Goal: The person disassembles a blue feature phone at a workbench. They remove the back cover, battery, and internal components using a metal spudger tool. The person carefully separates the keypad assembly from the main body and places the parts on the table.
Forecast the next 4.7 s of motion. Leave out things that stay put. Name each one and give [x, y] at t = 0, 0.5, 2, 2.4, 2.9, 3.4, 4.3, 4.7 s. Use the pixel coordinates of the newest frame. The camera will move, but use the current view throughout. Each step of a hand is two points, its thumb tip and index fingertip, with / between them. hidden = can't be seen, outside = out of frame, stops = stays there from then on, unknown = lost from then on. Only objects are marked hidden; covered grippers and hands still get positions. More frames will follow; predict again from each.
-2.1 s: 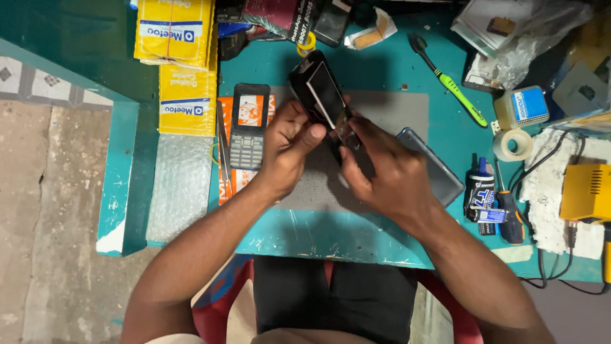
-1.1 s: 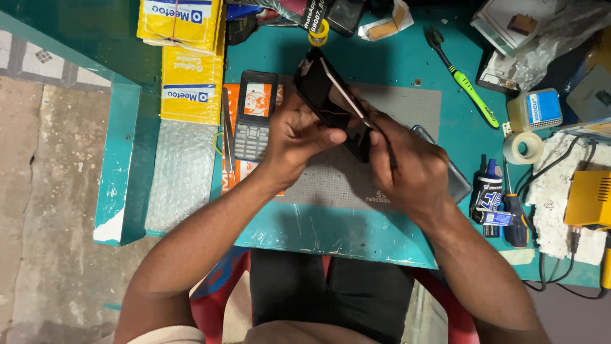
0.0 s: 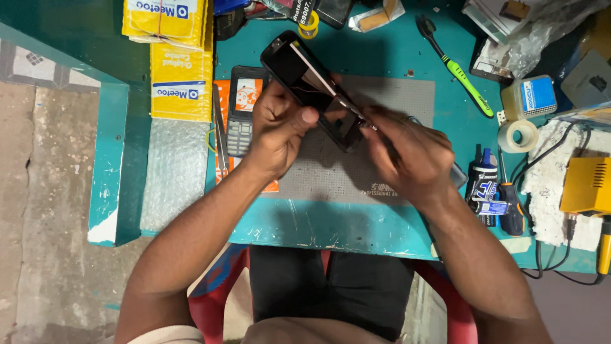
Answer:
black feature phone body with screen and circuit board: [313, 90] [320, 89] [315, 87] [347, 130] [349, 134] [332, 103] [323, 97] [328, 99]
small black plastic speaker cover: hidden hidden hidden hidden hidden [329, 69] [319, 60] [328, 60]
left hand: [313, 111]/[313, 74] [327, 112]/[318, 73] [313, 117]/[322, 71] [327, 138]/[355, 114] [333, 141]/[361, 113] [318, 121]/[339, 83] [300, 111]/[332, 77] [292, 93]/[345, 93]
right hand: [366, 126]/[373, 113] [381, 109]/[386, 93] [343, 158]/[355, 127] [363, 131]/[379, 86] [359, 131]/[373, 95] [360, 155]/[356, 158] [351, 171]/[331, 155] [336, 170]/[335, 157]

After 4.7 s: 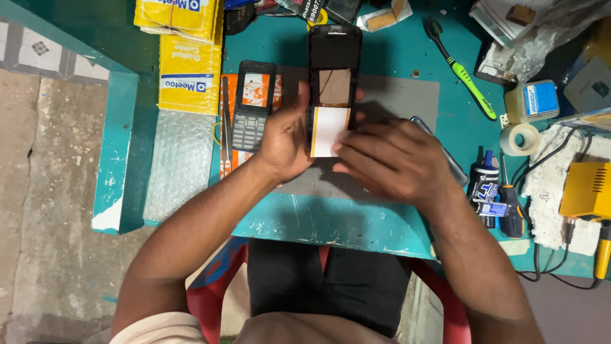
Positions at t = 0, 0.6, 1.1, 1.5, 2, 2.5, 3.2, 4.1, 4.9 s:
black feature phone body with screen and circuit board: [334, 91] [331, 96] [323, 96] [309, 85] [328, 103] [356, 131] [360, 115] [383, 74] [352, 118]
metal tweezers: [225, 124] [225, 124] [225, 124] [225, 124] [225, 124] [225, 124] hidden [274, 115] [537, 55]
small black plastic speaker cover: [335, 52] [339, 63] [331, 61] [314, 51] [339, 70] [372, 100] [368, 92] hidden [362, 78]
left hand: [299, 84]/[350, 86] [298, 82]/[344, 88] [297, 80]/[336, 87] [279, 71]/[328, 80] [306, 85]/[338, 94] [349, 116]/[367, 127] [344, 100]/[368, 119] [340, 108]/[371, 111] [331, 99]/[366, 104]
right hand: [341, 162]/[340, 147] [478, 78]/[479, 66] [585, 75]/[586, 67] [544, 107]/[556, 111] [482, 125]/[484, 124] [385, 110]/[387, 97] [220, 150]/[209, 147] [267, 131]/[284, 101] [500, 99]/[507, 51]

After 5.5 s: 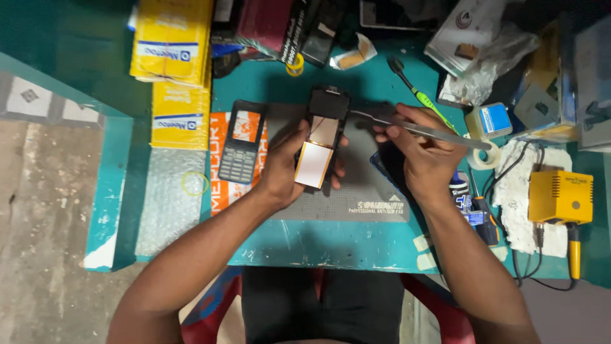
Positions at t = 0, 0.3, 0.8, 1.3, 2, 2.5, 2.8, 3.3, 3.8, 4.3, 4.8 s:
black feature phone body with screen and circuit board: [321, 138] [321, 133] [322, 134] [325, 132] [321, 136] [324, 137] [324, 138] [331, 157] [319, 205] stops
metal tweezers: [420, 129] [415, 129] [406, 135] [396, 147] [399, 144] [411, 135] [414, 134] [421, 136] [408, 207] [398, 212] [399, 212]
small black plastic speaker cover: [329, 105] [329, 102] [329, 104] [333, 105] [328, 103] [331, 104] [331, 105] [335, 123] [324, 176] stops
left hand: [302, 120]/[332, 123] [302, 119]/[331, 120] [304, 122]/[330, 124] [313, 128]/[330, 132] [305, 121]/[327, 125] [306, 123]/[331, 125] [305, 125]/[333, 123] [300, 145]/[345, 155] [295, 187]/[335, 198] [294, 188]/[331, 203] [299, 188]/[338, 204]
right hand: [393, 125]/[398, 105] [390, 125]/[402, 111] [379, 128]/[390, 119] [371, 134]/[377, 125] [372, 135]/[380, 124] [387, 132]/[392, 118] [391, 131]/[399, 117] [395, 133]/[400, 131] [383, 201]/[393, 192] [371, 203]/[379, 197] [373, 204]/[379, 195]

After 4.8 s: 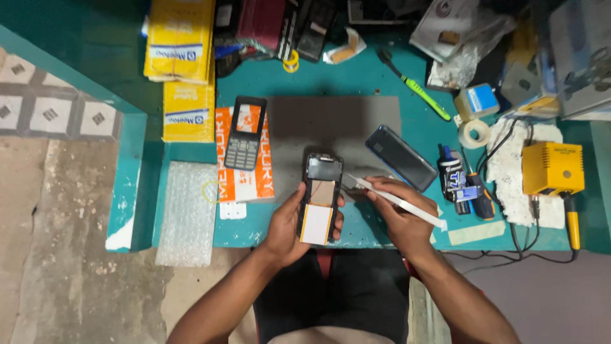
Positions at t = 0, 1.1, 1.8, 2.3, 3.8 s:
metal tweezers: [396, 201] [397, 202] [393, 201] [397, 214] [369, 230]
small black plastic speaker cover: [325, 169] [330, 176] [334, 179] [321, 172] [319, 175]
left hand: [300, 182]/[337, 196] [306, 194]/[330, 194] [303, 191]/[335, 194] [295, 185]/[335, 203] [292, 186]/[329, 199]
right hand: [371, 194]/[377, 185] [374, 194]/[383, 189] [374, 202]/[380, 195] [372, 206]/[385, 202] [351, 216]/[355, 210]

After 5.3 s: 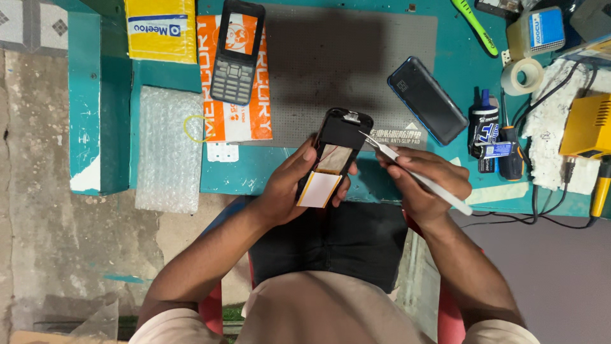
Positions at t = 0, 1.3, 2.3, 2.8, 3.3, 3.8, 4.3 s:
metal tweezers: [416, 173] [422, 165] [422, 155] [413, 176] [421, 176] [460, 138] [427, 142]
small black plastic speaker cover: [345, 132] [360, 141] [353, 127] [360, 132] [363, 132] [397, 141] [397, 141]
left hand: [309, 146]/[345, 145] [321, 156]/[345, 155] [315, 139]/[355, 151] [322, 142]/[358, 154] [323, 146]/[355, 143] [316, 139]/[355, 147] [306, 134]/[353, 138]
right hand: [390, 165]/[402, 158] [402, 168]/[409, 156] [414, 172]/[408, 145] [380, 175]/[395, 163] [387, 175]/[404, 165] [452, 137]/[449, 129] [413, 158]/[422, 139]

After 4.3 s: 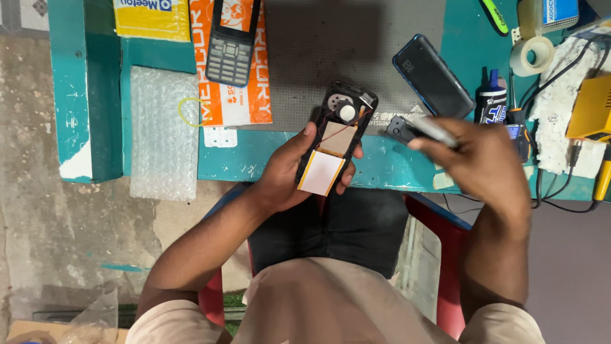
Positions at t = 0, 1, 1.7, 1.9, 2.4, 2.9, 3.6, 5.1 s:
black feature phone body with screen and circuit board: [336, 139] [336, 135] [333, 127] [331, 123] [330, 115] [347, 115] [341, 125] [346, 121]
metal tweezers: [432, 131] [418, 109] [426, 129] [402, 159] [373, 154] [390, 158] [380, 168] [389, 147]
small black plastic speaker cover: [401, 129] [424, 98] [419, 101] stops
blue phone back cover: [432, 78] [444, 68] stops
left hand: [309, 122]/[357, 127] [305, 126]/[353, 122] [305, 127]/[347, 108] [309, 135]/[338, 100] [308, 133]/[324, 87] [301, 125]/[298, 83] [309, 118]/[299, 90] [303, 116]/[311, 96]
right hand: [418, 148]/[428, 128] [433, 113]/[436, 101] [424, 128]/[417, 109] [378, 154]/[383, 116] [350, 179]/[371, 118] [376, 162]/[394, 111] [381, 175]/[386, 118] [377, 158]/[387, 105]

